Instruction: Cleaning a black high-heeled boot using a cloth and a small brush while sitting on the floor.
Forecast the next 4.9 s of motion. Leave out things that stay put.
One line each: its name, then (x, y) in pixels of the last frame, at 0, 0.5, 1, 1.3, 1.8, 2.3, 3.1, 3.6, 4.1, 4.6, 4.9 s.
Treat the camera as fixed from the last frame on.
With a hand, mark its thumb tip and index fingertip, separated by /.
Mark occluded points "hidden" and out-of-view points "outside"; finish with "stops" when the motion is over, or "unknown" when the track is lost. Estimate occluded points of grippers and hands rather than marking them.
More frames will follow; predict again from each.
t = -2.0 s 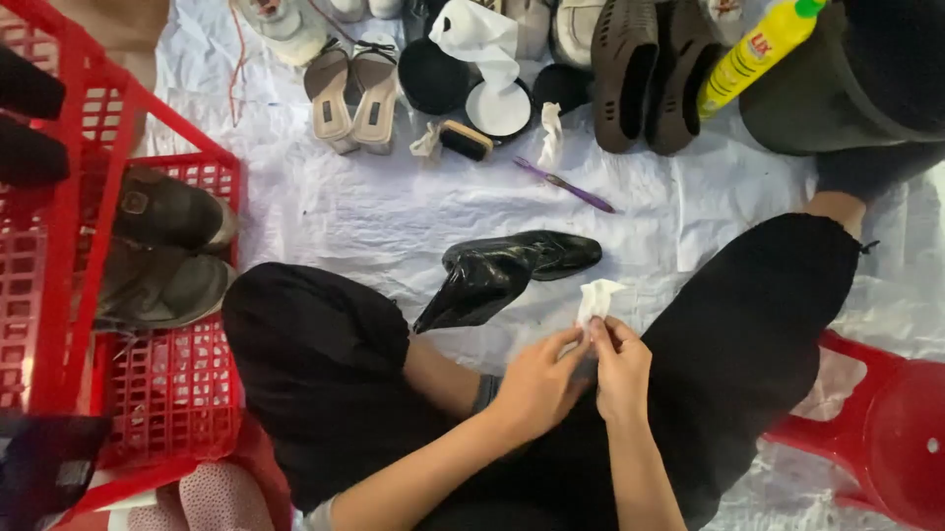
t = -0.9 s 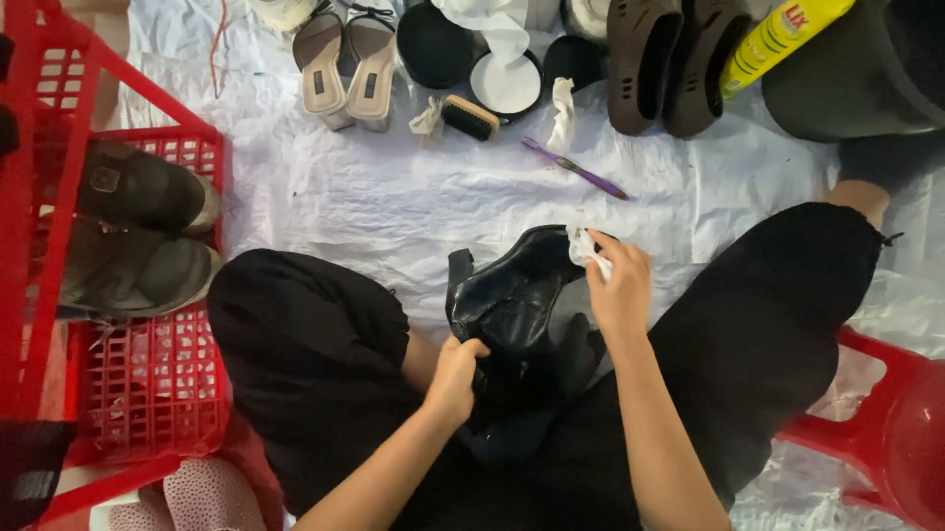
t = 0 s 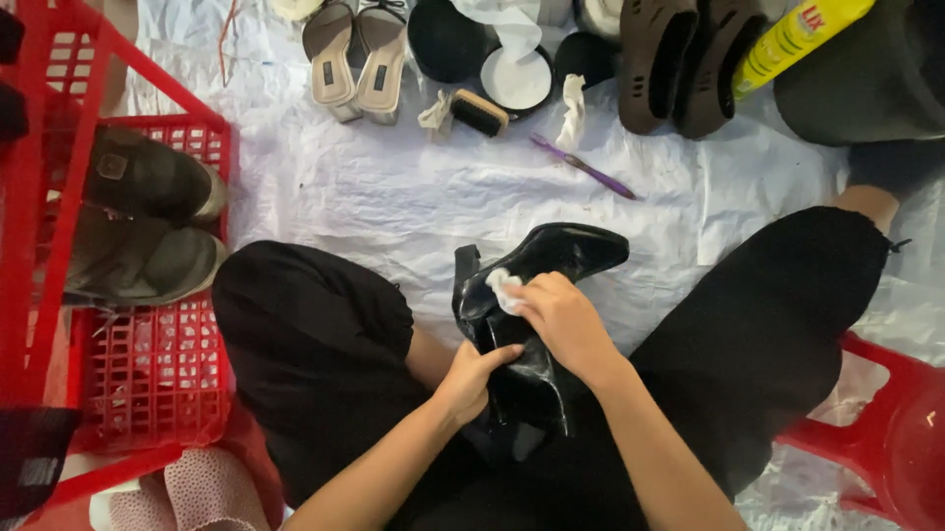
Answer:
black high-heeled boot: (517, 322) (520, 316) (521, 319) (508, 319) (504, 310) (503, 305) (498, 308) (502, 307) (495, 319) (500, 319) (504, 290)
small white cloth: (505, 288) (549, 257) (531, 250) (490, 262) (565, 240) (517, 262) (506, 235) (549, 223) (474, 293) (489, 295) (631, 269)
left hand: (525, 352)/(513, 328) (520, 354)/(509, 338) (523, 368)/(520, 339) (518, 369)/(515, 342) (517, 344)/(495, 327) (518, 347)/(495, 327) (501, 350)/(503, 339) (503, 351)/(507, 345) (513, 348)/(495, 326) (515, 345)/(501, 332) (492, 310)/(484, 317)
right hand: (512, 313)/(510, 299) (553, 276)/(557, 266) (536, 266)/(531, 254) (501, 275)/(495, 270) (565, 264)/(566, 243) (527, 279)/(524, 268) (511, 241)/(503, 234) (561, 234)/(553, 225) (492, 291)/(485, 292) (511, 297)/(502, 291) (626, 276)/(628, 268)

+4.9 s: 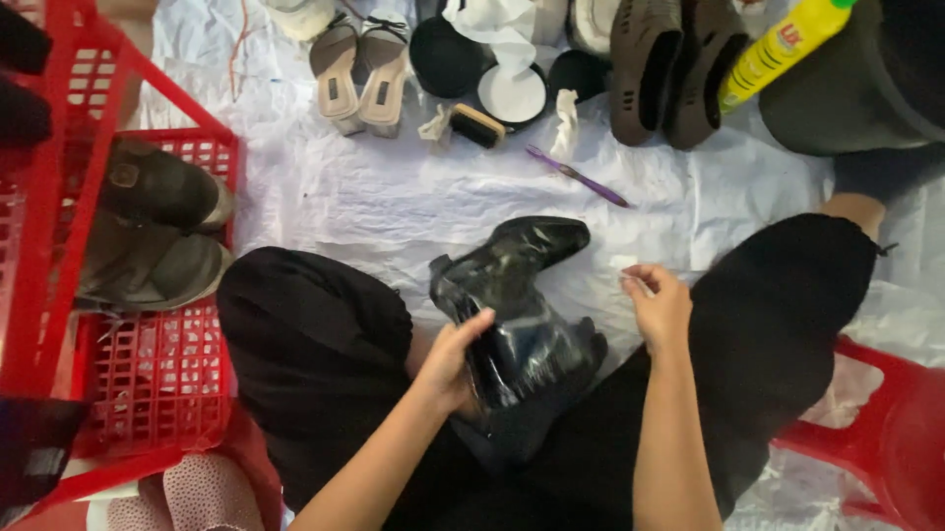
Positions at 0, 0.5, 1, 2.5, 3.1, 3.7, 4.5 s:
black high-heeled boot: (505, 295) (470, 209) (475, 243) (491, 286) (546, 308) (526, 298) (496, 295)
small white cloth: (629, 277) (585, 275) (574, 289) (538, 284) (575, 273) (584, 266) (512, 226)
left hand: (492, 313)/(486, 321) (451, 255)/(373, 186) (441, 239)/(361, 230) (466, 282)/(478, 305) (546, 340)/(531, 308) (539, 360)/(525, 272) (512, 363)/(499, 305)
right hand: (625, 285)/(626, 277) (584, 294)/(585, 282) (573, 298)/(574, 287) (540, 297)/(535, 294) (578, 281)/(576, 275) (581, 275)/(586, 270) (513, 238)/(516, 232)

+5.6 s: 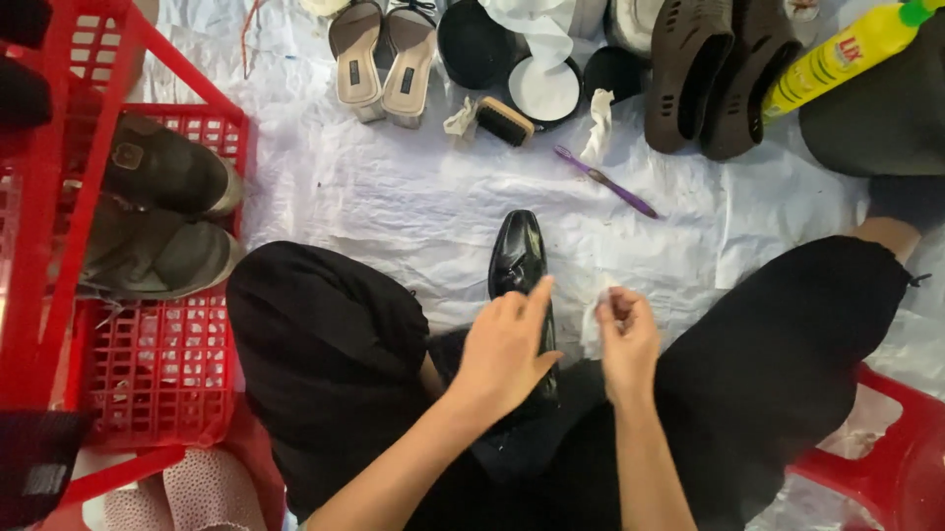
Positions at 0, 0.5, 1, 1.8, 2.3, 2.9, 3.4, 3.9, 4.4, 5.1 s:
black high-heeled boot: (520, 288) (571, 310) (524, 287) (545, 329) (558, 370) (527, 314) (539, 326) (527, 352) (553, 358) (540, 360)
small white cloth: (598, 316) (605, 293) (566, 299) (603, 300) (628, 301) (583, 264) (614, 263) (614, 279) (594, 272) (547, 331)
left hand: (553, 361)/(547, 280) (694, 442)/(728, 409) (502, 322)/(456, 294) (596, 419)/(589, 403) outside/(695, 518) (539, 395)/(531, 381) (514, 332)/(523, 361) (483, 351)/(495, 358) (534, 403)/(541, 402) (488, 357)/(513, 359)
right hand: (601, 307)/(606, 294) (617, 334)/(611, 292) (567, 318)/(570, 286) (575, 333)/(567, 314) (626, 317)/(633, 292) (588, 286)/(583, 272) (608, 269)/(616, 259) (611, 291)/(616, 277) (596, 289)/(599, 276) (553, 341)/(555, 318)

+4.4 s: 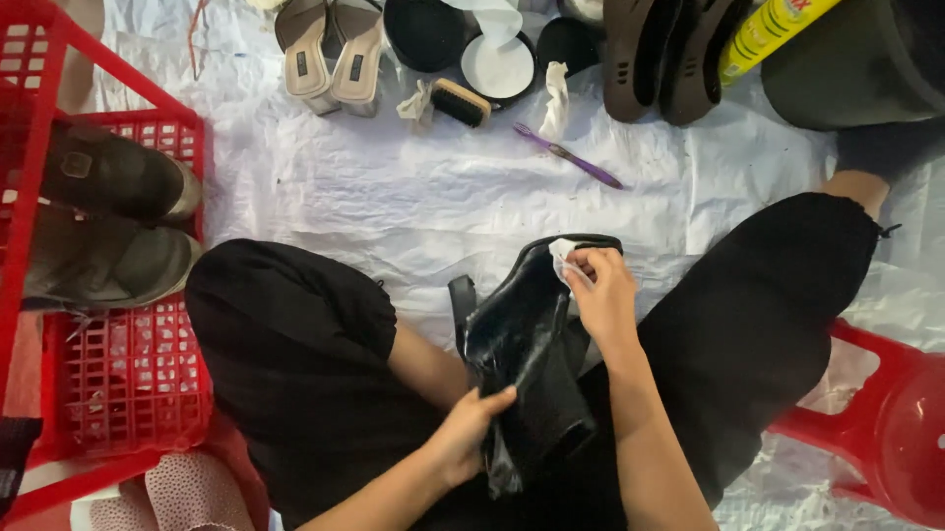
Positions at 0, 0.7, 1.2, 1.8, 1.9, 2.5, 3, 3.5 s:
black high-heeled boot: (529, 347) (517, 350) (516, 347) (523, 303) (524, 307) (515, 339) stops
small white cloth: (564, 258) (520, 321) (546, 296) (481, 326) (467, 346) (549, 279) (539, 269) (555, 247)
left hand: (510, 394)/(519, 392) (462, 350)/(491, 351) (461, 326)/(460, 339) (493, 365)/(484, 347) (488, 379)/(485, 346) stops
right hand: (567, 274)/(569, 261) (526, 329)/(528, 307) (551, 300)/(559, 290) (496, 339)/(496, 336) (483, 359)/(480, 352) (554, 283)/(558, 269) (540, 248)/(545, 247) (537, 245)/(546, 247)

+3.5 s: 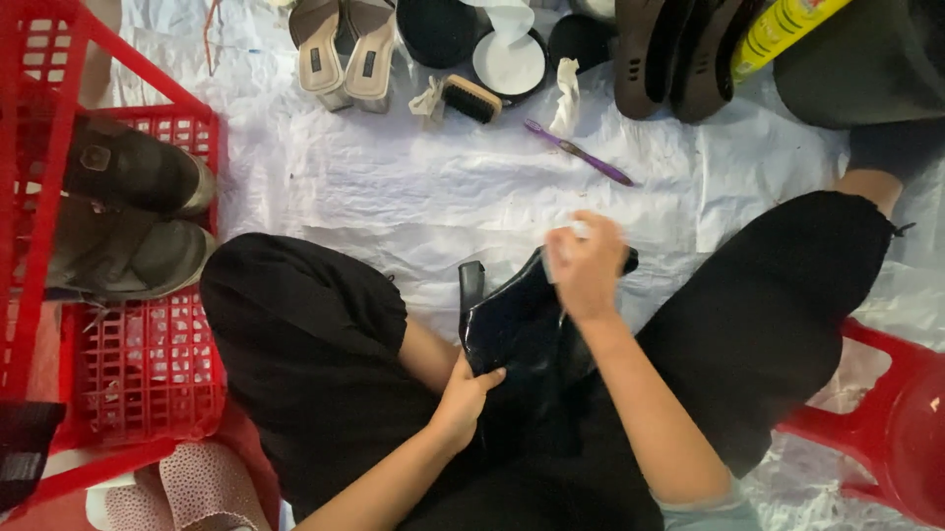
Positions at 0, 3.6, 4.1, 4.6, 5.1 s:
small white cloth: (567, 239) (532, 265) (547, 267) (545, 277) (536, 281)
left hand: (500, 375)/(492, 337) (419, 270)/(404, 228) (485, 344)/(461, 322) (515, 362)/(512, 347) (514, 357)/(499, 339)
right hand: (550, 237)/(558, 239) (528, 266)/(527, 260) (553, 268)/(549, 247) (553, 286)/(551, 276) (542, 284)/(536, 280)

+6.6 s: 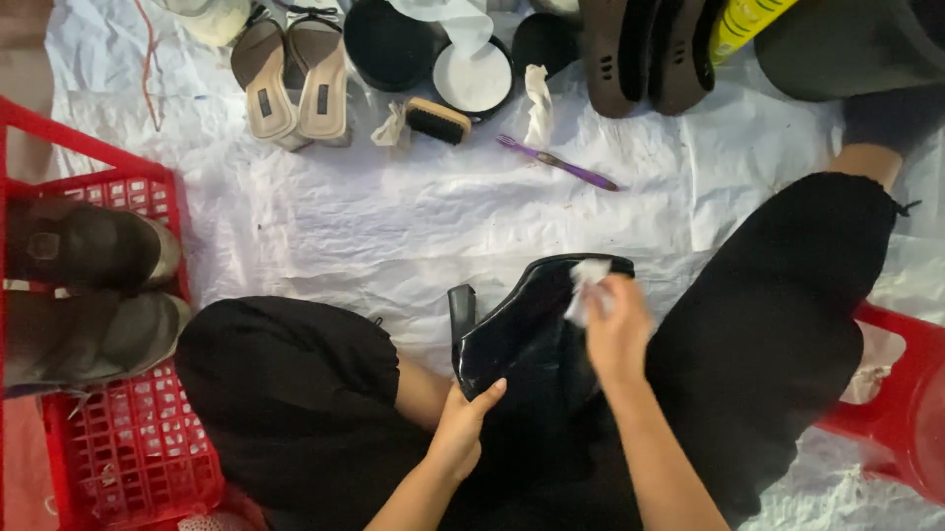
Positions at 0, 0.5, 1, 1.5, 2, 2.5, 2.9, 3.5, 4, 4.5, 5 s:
black high-heeled boot: (532, 351) (527, 347) (527, 355) (512, 353) (521, 348) (512, 341) (519, 308) (509, 330) (465, 305) (486, 325) (493, 323)
small white cloth: (588, 283) (561, 276) (567, 281) (488, 298) (548, 300) (521, 312) (473, 329) (591, 335) (581, 268) (564, 287) (525, 292)
left hand: (500, 386)/(496, 370) (499, 385)/(493, 367) (499, 391)/(494, 371) (503, 387)/(488, 356) (502, 387)/(485, 358) (498, 403)/(483, 359) (490, 407)/(492, 370) (479, 376)/(434, 325) (530, 322)/(541, 266) (492, 348)/(511, 313) (495, 354)/(510, 324)
right hand: (586, 303)/(589, 286) (569, 294)/(563, 282) (560, 276)/(547, 269) (507, 314)/(499, 313) (550, 316)/(546, 309) (532, 327)/(523, 330) (497, 353)/(488, 344) (594, 349)/(596, 329) (584, 288)/(583, 270) (572, 297)/(563, 283) (547, 308)/(534, 305)

